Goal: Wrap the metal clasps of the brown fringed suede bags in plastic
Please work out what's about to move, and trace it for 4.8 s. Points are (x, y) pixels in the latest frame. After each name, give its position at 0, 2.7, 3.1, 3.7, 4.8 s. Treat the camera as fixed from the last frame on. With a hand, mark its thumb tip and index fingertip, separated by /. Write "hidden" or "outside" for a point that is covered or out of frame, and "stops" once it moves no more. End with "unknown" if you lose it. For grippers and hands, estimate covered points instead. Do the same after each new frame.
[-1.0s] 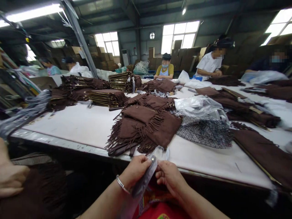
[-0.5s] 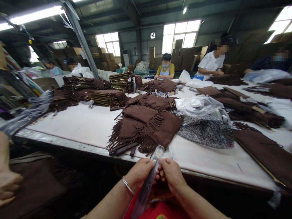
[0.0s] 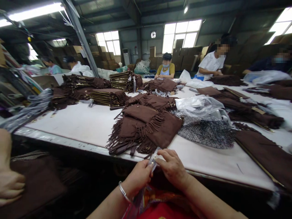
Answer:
strap with clasp in clear plastic sleeve: (150, 168) hidden (155, 159) (156, 167) (153, 168)

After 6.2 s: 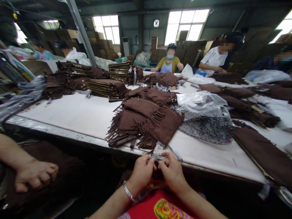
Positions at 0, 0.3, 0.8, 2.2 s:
strap with clasp in clear plastic sleeve: (155, 157) (156, 159) (157, 159) (148, 170)
left hand: (155, 158)/(155, 166) (157, 160)/(155, 165) (157, 161)/(157, 171) (121, 168)/(126, 170)
right hand: (161, 162)/(161, 155) (160, 162)/(161, 159) (155, 162)/(157, 164) (159, 156)/(157, 154)

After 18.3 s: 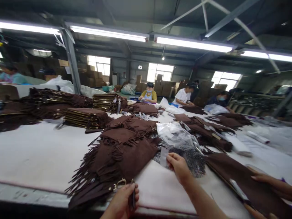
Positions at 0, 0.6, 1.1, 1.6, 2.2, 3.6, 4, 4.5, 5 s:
small translucent plastic piece: (164, 157) (141, 187) (142, 186) (143, 190) (146, 215) (147, 217) (147, 218) (145, 217) (134, 211)
left hand: (137, 183)/(135, 186) (142, 190)/(142, 190) unknown
right hand: (165, 155)/(164, 158) (142, 186)/(144, 188) (143, 179)/(145, 186) (145, 183)/(147, 189) (149, 211)/outside (149, 213)/outside (150, 213)/outside (148, 212)/(148, 217) (138, 200)/(138, 209)

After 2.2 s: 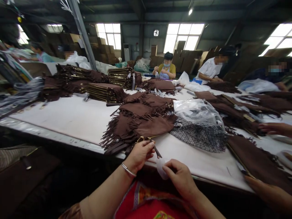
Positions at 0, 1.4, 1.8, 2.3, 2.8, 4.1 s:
small translucent plastic piece: (162, 168) (162, 170) (162, 170) (160, 170) (151, 164) (148, 157)
left hand: (155, 144)/(154, 143) (152, 150)/(152, 151) (153, 150)/(152, 151) (153, 151)/(153, 152) (149, 146)/(150, 154) (147, 152)/(148, 157)
right hand: (164, 167)/(165, 173) (164, 168)/(165, 172) (165, 168)/(165, 172) (163, 167)/(163, 170) (154, 158)/(154, 164) (148, 152)/(149, 154)

